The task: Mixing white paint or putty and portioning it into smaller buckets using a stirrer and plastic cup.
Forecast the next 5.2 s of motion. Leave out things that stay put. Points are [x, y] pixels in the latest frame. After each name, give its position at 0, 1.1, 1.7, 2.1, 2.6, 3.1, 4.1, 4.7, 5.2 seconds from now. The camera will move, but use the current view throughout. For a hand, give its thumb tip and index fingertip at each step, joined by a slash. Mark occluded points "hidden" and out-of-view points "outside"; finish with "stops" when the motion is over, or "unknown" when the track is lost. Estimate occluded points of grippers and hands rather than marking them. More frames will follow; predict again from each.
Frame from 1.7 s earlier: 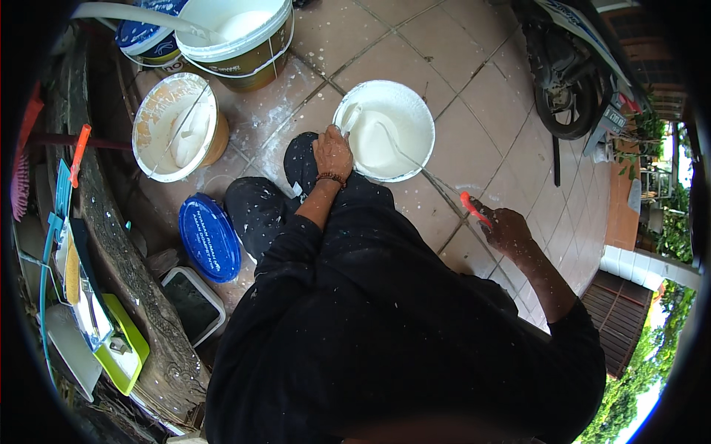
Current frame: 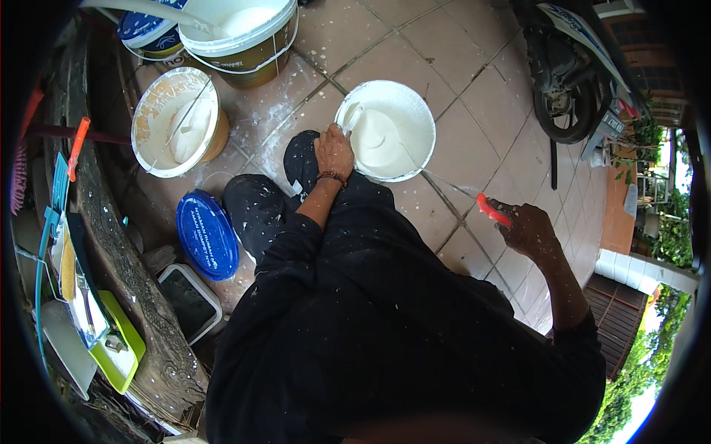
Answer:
paint roller with orange handle: [442, 181] [424, 181] [430, 182] [427, 176] [427, 174] [437, 189] [432, 200] [422, 198] [417, 188]
left hand: [348, 134]/[340, 132] [350, 134]/[339, 130] [336, 133]/[326, 132] [335, 138]/[324, 136] stops
right hand: [500, 226]/[495, 202] [452, 231]/[459, 213] [478, 241]/[488, 232] [482, 216]/[485, 195] [482, 220]/[479, 204] [487, 230]/[481, 229] [488, 234]/[481, 245] [468, 239]/[452, 247] [464, 228]/[452, 239]

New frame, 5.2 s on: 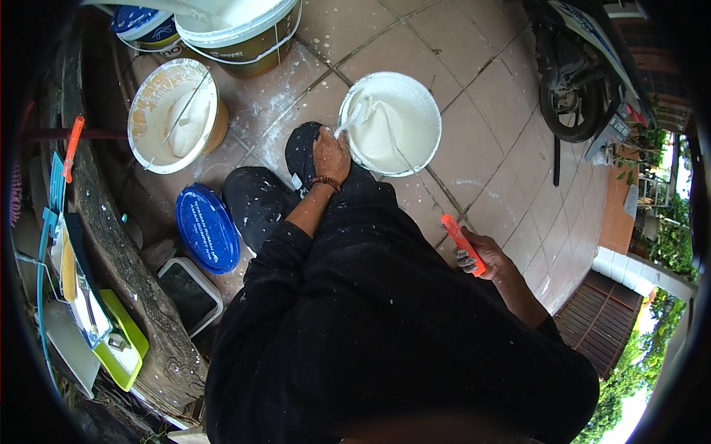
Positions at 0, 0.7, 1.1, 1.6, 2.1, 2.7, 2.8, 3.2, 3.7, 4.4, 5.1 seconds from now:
paint roller with orange handle: [421, 184] [435, 183] [425, 168] [439, 177] [438, 175] [427, 172] [428, 175] [445, 183] [431, 170] [460, 173] [472, 162]
right hand: [466, 227]/[454, 236] [490, 232]/[490, 217] [467, 217]/[467, 198] [496, 218]/[493, 202] [492, 217]/[488, 197] [471, 218]/[469, 198] [476, 218]/[473, 199] [498, 214]/[496, 195] [478, 217]/[477, 197] [528, 225]/[531, 206] [540, 218]/[544, 200]

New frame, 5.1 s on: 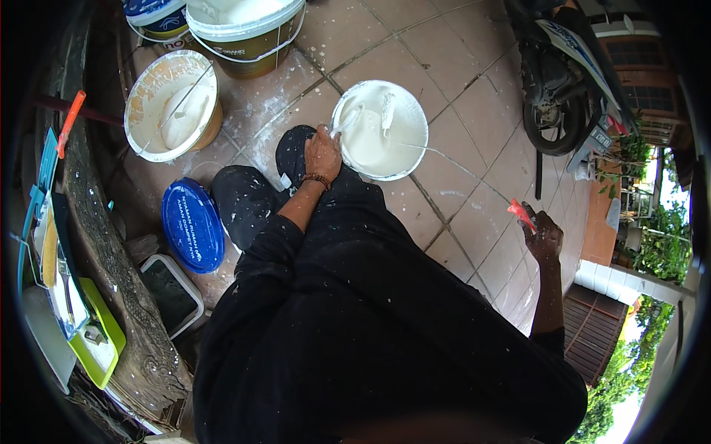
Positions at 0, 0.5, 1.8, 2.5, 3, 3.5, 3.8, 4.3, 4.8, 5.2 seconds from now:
paint roller with orange handle: [458, 164] [432, 170] [396, 115] [375, 46] [375, 46] [341, 111] [330, 50] [315, 21] stops
paint-covered flat brush: [348, 121] [347, 123] [323, 72] [319, 61] [343, 100] [373, 93] [380, 81] [352, 86] [348, 89] [356, 84]
small white paint bucket: [380, 130] [380, 130] [359, 87] [346, 78] stops
left hand: [337, 135]/[325, 131] [337, 136]/[327, 132] [313, 82]/[304, 79] [300, 72]/[289, 70] [334, 102]/[325, 94] [312, 166]/[322, 130] [333, 71]/[329, 51] [309, 41]/[278, 26] [261, 158]/[242, 143] [303, 161]/[288, 143]
right hand: [523, 221]/[527, 204] [484, 203]/[483, 186] [441, 181]/[441, 164] [365, 129]/[366, 118] [358, 119]/[362, 90] [376, 98]/[377, 88] [381, 85]/[387, 77] [350, 87]/[357, 80] [348, 87]/[356, 86] [351, 85]/[360, 81]

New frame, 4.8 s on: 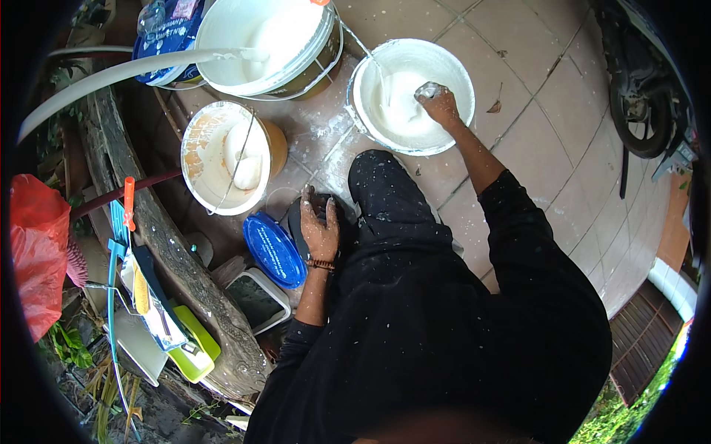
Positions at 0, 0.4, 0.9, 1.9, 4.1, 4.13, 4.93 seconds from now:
paint-covered flat brush: [422, 95] [430, 94] [481, 70] [423, 100] [436, 112] stops
paint-coated plastic cup: [246, 171] [246, 171] [246, 171] [246, 171] [254, 168] [255, 168] [239, 155]
left hand: [334, 200]/[312, 185] [377, 201]/[360, 181] [403, 207]/[394, 183] [403, 206]/[393, 182] [257, 161]/[252, 157] [257, 161]/[253, 156] [236, 167]/[232, 162]
right hand: [422, 96]/[432, 90] [424, 97]/[435, 88] [511, 74]/[509, 67] [428, 106]/[423, 100] [442, 117]/[450, 108] [442, 117]/[451, 108] [444, 111]/[452, 100]

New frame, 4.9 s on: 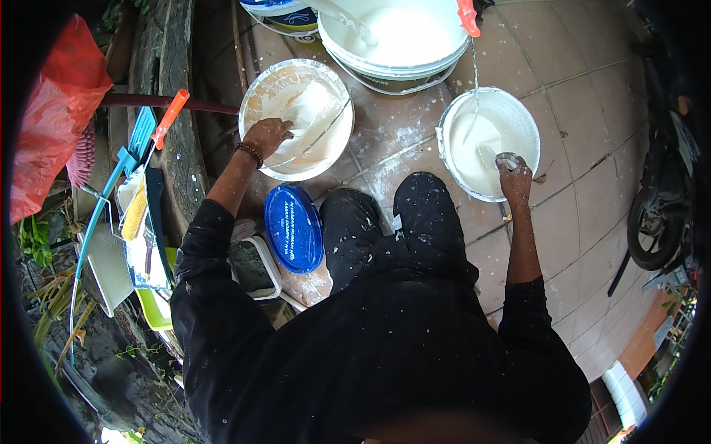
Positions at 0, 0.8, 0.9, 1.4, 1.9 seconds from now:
paint-coated plastic cup: [295, 124] [292, 133] [292, 132] [288, 119] [312, 74]
left hand: [290, 135]/[286, 128] [289, 136]/[286, 129] [289, 134]/[286, 128] [279, 126]/[277, 117] [267, 130]/[270, 114]

